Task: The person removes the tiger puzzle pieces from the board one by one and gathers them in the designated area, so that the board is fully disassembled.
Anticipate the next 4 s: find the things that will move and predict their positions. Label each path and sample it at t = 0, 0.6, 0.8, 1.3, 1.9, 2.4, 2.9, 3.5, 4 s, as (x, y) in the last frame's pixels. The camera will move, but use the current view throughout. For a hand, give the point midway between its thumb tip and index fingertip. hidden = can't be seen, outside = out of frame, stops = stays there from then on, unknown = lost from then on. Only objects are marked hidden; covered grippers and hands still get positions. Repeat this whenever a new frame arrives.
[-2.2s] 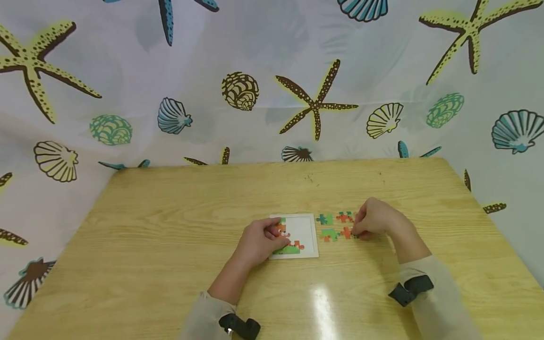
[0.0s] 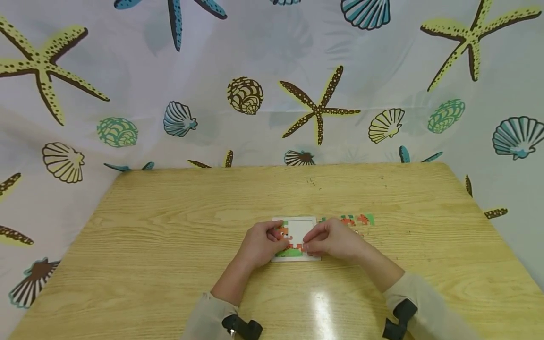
green puzzle piece with orange tabs: (296, 251) (296, 251) (296, 251) (294, 250) (300, 245) (309, 241) (320, 239) (330, 236) (340, 233)
right hand: (287, 238) (286, 241) (286, 241) (283, 240) (289, 236) (296, 232) (306, 229) (315, 225) (322, 224)

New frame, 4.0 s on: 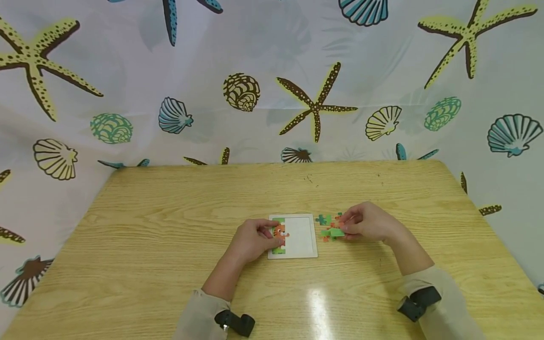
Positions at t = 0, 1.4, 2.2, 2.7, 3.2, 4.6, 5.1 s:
green puzzle piece with orange tabs: (337, 230) (358, 221) (370, 228) (371, 229) stops
right hand: (319, 221) (339, 214) (349, 218) (350, 220) (351, 222) (335, 212) (324, 212)

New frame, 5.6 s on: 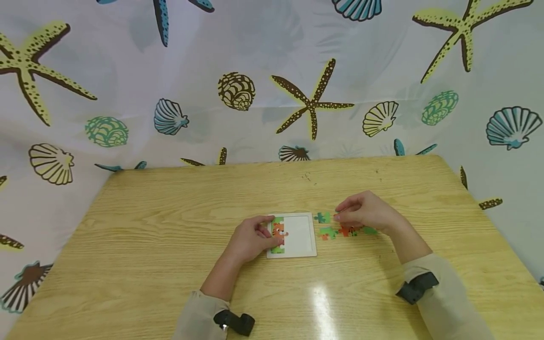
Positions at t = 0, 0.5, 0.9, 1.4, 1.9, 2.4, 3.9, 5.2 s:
right hand: (315, 210) (306, 211) (300, 212) (290, 214) (280, 216) (273, 219) (268, 219) (268, 212)

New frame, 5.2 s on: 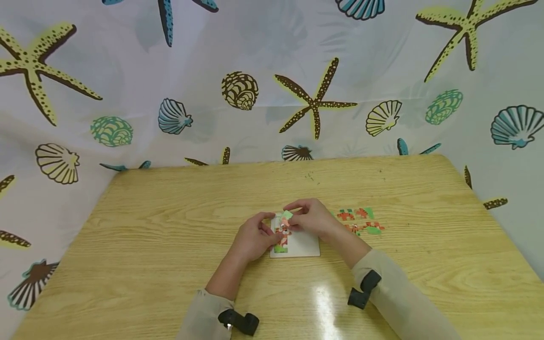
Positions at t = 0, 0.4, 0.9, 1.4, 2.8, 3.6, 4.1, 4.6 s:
green and orange corner puzzle piece with tiger eye: (286, 218) (287, 221) (289, 224) (293, 227) (307, 233) (315, 239) (322, 240) (327, 243)
right hand: (271, 211) (273, 213) (276, 215) (281, 215) (295, 223) (302, 229) (308, 230) (312, 232)

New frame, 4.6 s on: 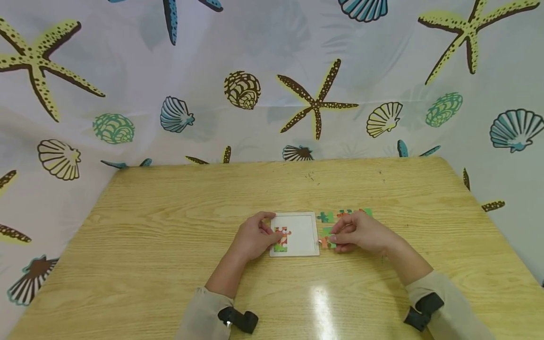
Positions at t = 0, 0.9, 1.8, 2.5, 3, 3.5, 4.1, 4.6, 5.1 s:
right hand: (312, 232) (314, 234) (314, 237) (315, 237) (314, 235) (311, 232) (304, 231) (297, 234) (290, 234)

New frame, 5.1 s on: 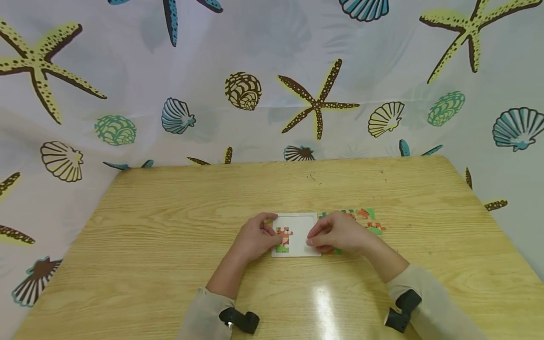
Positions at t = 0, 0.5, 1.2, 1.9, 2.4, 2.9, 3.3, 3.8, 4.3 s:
right hand: (291, 235) (284, 233) (279, 230) (274, 228) (275, 228) (275, 226) (273, 225) (275, 222) (278, 219)

